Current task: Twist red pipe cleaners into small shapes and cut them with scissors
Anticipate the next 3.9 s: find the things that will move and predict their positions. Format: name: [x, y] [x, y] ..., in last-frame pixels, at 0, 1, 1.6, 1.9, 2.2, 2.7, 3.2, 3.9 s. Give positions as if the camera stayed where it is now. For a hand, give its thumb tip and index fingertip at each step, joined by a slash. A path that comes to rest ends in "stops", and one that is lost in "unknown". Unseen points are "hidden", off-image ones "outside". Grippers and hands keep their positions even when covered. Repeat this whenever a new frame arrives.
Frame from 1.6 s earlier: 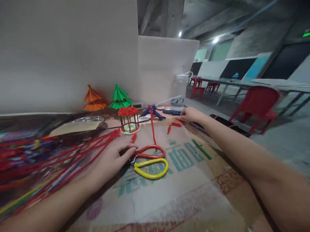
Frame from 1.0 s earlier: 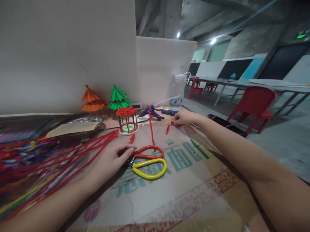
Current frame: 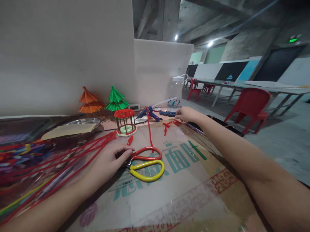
short red pipe cleaner piece: [169, 123] [167, 123] [164, 124] [176, 122] [174, 124] stops
right hand: [176, 118]/[176, 120] [171, 122]/[170, 122] [168, 126]/[169, 126] [173, 118]/[174, 119] [176, 118]/[178, 119] [175, 116]/[173, 116] [173, 123]/[173, 124] [177, 120]/[177, 120]

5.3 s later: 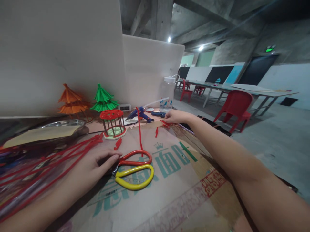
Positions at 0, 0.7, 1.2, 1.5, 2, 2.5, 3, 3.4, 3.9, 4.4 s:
red and yellow handled scissors: [127, 169] [127, 169] [127, 169] [127, 169] [127, 169] [127, 169] [125, 166] [137, 155] [155, 152] [174, 149]
left hand: [120, 158]/[121, 158] [121, 158]/[122, 158] [117, 153]/[120, 155] [93, 135]/[96, 138] [97, 141]/[99, 146] [95, 168]/[100, 160] [102, 170]/[103, 163] [91, 157]/[95, 140] [117, 191]/[116, 177] [103, 189]/[104, 177]
right hand: [164, 123]/[167, 125] [165, 120]/[168, 122] [146, 122]/[153, 128] [132, 129]/[143, 135] [125, 141]/[120, 141] [137, 130]/[146, 134] [124, 170]/[118, 157] [138, 163]/[131, 146] unknown

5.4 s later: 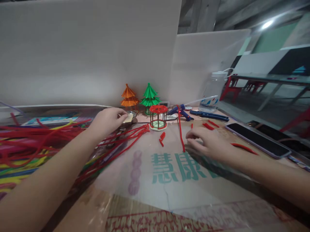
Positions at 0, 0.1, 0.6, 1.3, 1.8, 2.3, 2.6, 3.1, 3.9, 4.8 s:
long red pipe cleaner: [180, 129] [180, 129] [180, 126] [203, 108] [180, 100] [161, 99] [174, 96] [183, 100] [181, 97] [185, 100]
short red pipe cleaner piece: [162, 139] [162, 139] [162, 139] [173, 143] [171, 142] [168, 141] [169, 140] hidden hidden hidden
left hand: [128, 116]/[127, 117] [139, 121]/[139, 122] [166, 144]/[159, 143] [173, 144]/[170, 147] [168, 139]/[165, 132] [170, 139]/[170, 141] [168, 139]/[166, 136] [170, 140]/[167, 132] [173, 145]/[172, 148] [172, 145]/[172, 148]
right hand: [189, 139]/[188, 141] [188, 134]/[190, 136] [175, 127]/[179, 131] [175, 123]/[176, 126] [169, 135]/[167, 134] [169, 134]/[170, 137] [170, 135]/[168, 137] [167, 138]/[167, 142] [167, 138]/[167, 141] [167, 137]/[170, 141]

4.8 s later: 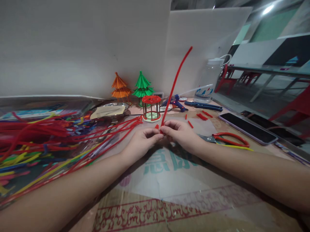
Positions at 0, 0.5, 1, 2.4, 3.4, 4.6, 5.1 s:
long red pipe cleaner: [174, 83] [173, 83] [172, 95] [165, 89] [178, 81] [168, 88] [167, 88]
short red pipe cleaner piece: hidden hidden [165, 132] hidden hidden [159, 127] [159, 127]
right hand: [159, 128]/[162, 132] [160, 127]/[162, 130] [164, 119]/[162, 119] [160, 127]/[163, 132] [160, 129]/[160, 132] [181, 128]/[180, 125] [234, 140]/[215, 130]

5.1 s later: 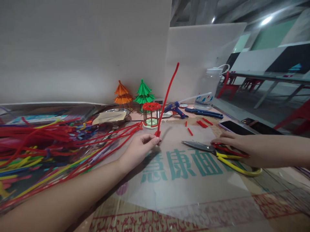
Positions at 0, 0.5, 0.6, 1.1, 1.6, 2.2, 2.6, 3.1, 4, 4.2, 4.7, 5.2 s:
red and yellow handled scissors: [222, 153] [209, 142] [208, 132] [180, 140] [176, 145] [177, 149] [177, 149] [179, 150] [166, 158] stops
long red pipe cleaner: [166, 97] [163, 81] [153, 74] [159, 73] [182, 88] [188, 102] [190, 103] [176, 128] stops
short red pipe cleaner piece: [157, 134] [148, 121] [144, 115] [139, 114] [151, 128] [151, 131] [151, 131] [153, 135] [147, 136] stops
short red pipe cleaner snippet: hidden hidden hidden hidden hidden hidden hidden [208, 135] [208, 135] [211, 132] [214, 129] [197, 133]
left hand: [161, 139]/[160, 144] [152, 125]/[152, 131] [147, 120]/[145, 127] [140, 118]/[136, 125] [151, 135]/[146, 141] [152, 136]/[147, 140] [152, 137]/[149, 141] [154, 137]/[153, 141] [147, 137]/[150, 137] stops
right hand: [235, 149]/[215, 138] [207, 146]/[196, 135] [198, 137]/[193, 124] [173, 150]/[164, 136] [168, 155]/[161, 144] [167, 160]/[162, 145] [165, 158]/[161, 145] [164, 162]/[162, 146] [169, 163]/[160, 149] [198, 138]/[202, 140] [214, 130]/[218, 134] [182, 126]/[180, 125]

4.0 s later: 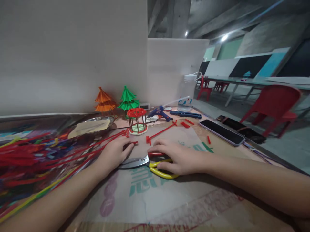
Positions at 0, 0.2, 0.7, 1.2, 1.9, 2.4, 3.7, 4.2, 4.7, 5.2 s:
long red pipe cleaner: [162, 131] [162, 131] [162, 131] [162, 131] [162, 131] [152, 138] [139, 138] [143, 130] [152, 117] [139, 125]
short red pipe cleaner snippet: [209, 140] [203, 135] [195, 129] [181, 133] [162, 140] [162, 140] [162, 140] [162, 140] hidden hidden
left hand: [134, 144]/[137, 144] [134, 145]/[135, 145] [134, 145]/[135, 145] [133, 144]/[136, 144] [133, 144]/[135, 144] [133, 145]/[134, 145] [130, 141]/[135, 137] [139, 139]/[138, 145] [142, 146]/[145, 148] [142, 145]/[142, 147]
right hand: [157, 168]/[147, 155] [182, 139]/[186, 140] [195, 129]/[199, 133] [168, 129]/[165, 128] [182, 119]/[180, 118] [173, 130]/[171, 130] [157, 133]/[154, 131] [158, 126]/[155, 125] [144, 139]/[145, 141] [146, 136]/[148, 138]

